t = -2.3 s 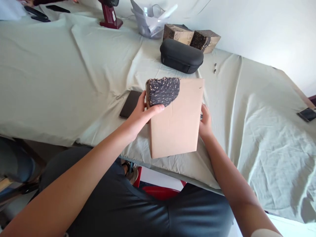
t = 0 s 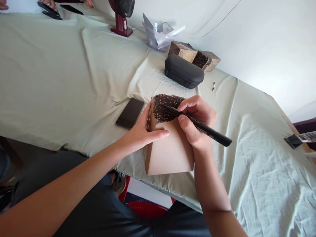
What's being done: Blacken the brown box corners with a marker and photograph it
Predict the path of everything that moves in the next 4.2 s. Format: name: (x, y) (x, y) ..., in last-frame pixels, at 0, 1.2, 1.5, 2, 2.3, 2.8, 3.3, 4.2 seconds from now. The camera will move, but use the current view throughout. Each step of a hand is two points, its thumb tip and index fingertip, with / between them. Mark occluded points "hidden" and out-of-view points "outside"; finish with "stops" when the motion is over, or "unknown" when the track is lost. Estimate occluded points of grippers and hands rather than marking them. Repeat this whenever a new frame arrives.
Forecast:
brown cardboard box with blackened corner: (170, 137) (159, 113) (156, 113) (162, 119) (163, 119) (162, 117) (164, 117) (171, 114)
black marker: (198, 125) (195, 130) (189, 131) (187, 132) (183, 128) (182, 128) (196, 140) (196, 140)
black marker cap: hidden (179, 122) (179, 122) (184, 126) hidden hidden hidden hidden
black smartphone: (130, 113) (130, 113) (130, 113) (130, 113) (130, 113) (130, 113) (124, 108) (110, 95)
left hand: (168, 132)/(156, 100) (156, 113)/(144, 84) (153, 112)/(142, 88) (156, 117)/(142, 87) (157, 118)/(144, 88) (157, 116)/(144, 91) (156, 111)/(145, 92) (122, 94)/(110, 91)
right hand: (177, 118)/(180, 117) (194, 136)/(194, 130) (192, 136)/(188, 132) (183, 131)/(184, 124) (180, 124)/(179, 125) (180, 127)/(180, 127) (174, 142)/(173, 118) (174, 140)/(183, 115)

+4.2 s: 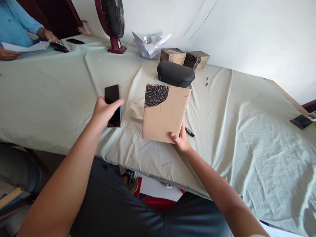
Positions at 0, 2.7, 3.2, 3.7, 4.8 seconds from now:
brown cardboard box with blackened corner: (165, 113) (158, 113) (156, 115) (157, 101) hidden
black marker: (189, 132) (189, 132) (189, 132) (189, 132) (183, 126)
black smartphone: (113, 105) (117, 116) stops
left hand: (123, 102)/(113, 102) (139, 108)/(143, 109) unknown
right hand: (170, 134)/(177, 112) (181, 132)/(175, 114) (167, 143)/(165, 130) (178, 140)/(170, 118) (180, 124)/(178, 123)

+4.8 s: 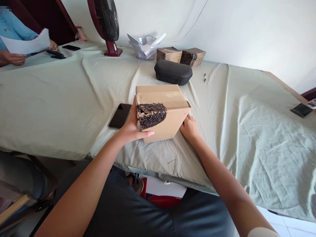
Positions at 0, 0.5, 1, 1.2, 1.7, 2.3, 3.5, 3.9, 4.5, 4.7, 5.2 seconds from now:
brown cardboard box with blackened corner: hidden (165, 114) (166, 113) (164, 111) (167, 117) (172, 112) (167, 117) (166, 119) (164, 121) (163, 122) (164, 127)
black marker: (184, 122) (185, 122) (185, 122) (186, 122) (193, 130) stops

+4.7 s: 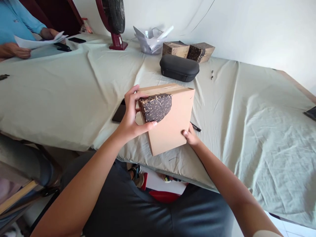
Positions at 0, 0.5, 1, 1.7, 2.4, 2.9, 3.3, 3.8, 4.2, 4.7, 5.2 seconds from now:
brown cardboard box with blackened corner: (167, 118) (167, 123) (169, 124) (159, 102) (165, 109) (165, 105) (164, 103) (163, 103) (163, 103) (163, 102) (162, 96)
black marker: (196, 127) (196, 127) (196, 127) (182, 118) (200, 110) (225, 84) (218, 83) (203, 86) (201, 88) (219, 75) (239, 73)
left hand: (157, 130)/(146, 98) (147, 118)/(142, 91) (154, 123)/(143, 104) (160, 139)/(136, 99) (164, 139)/(144, 99) (166, 134)/(152, 101) (166, 132)/(153, 103) (165, 129)/(155, 102) (167, 128)/(153, 103) (167, 133)/(157, 103) (164, 125)/(152, 90)

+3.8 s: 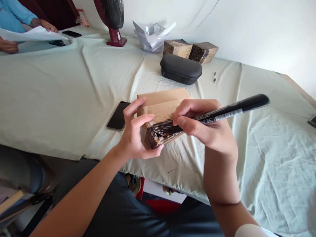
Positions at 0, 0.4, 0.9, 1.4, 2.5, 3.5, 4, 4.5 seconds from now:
brown cardboard box with blackened corner: (163, 117) (162, 116) (162, 115) (162, 108) (151, 113) hidden hidden (123, 99)
black marker: (217, 115) (215, 117) (237, 97) (258, 92) (217, 130) (189, 131) (187, 129) (184, 125)
left hand: (164, 145)/(153, 117) (166, 144)/(152, 117) (167, 148)/(155, 119) (163, 140)/(151, 103) (146, 131)/(122, 94) unknown
right hand: (171, 119)/(179, 131) (169, 124)/(179, 135) (190, 103)/(196, 119) (248, 60)/(216, 88) (218, 129)/(210, 116) (192, 133)/(187, 127) (187, 132)/(184, 124) (183, 125)/(181, 125)

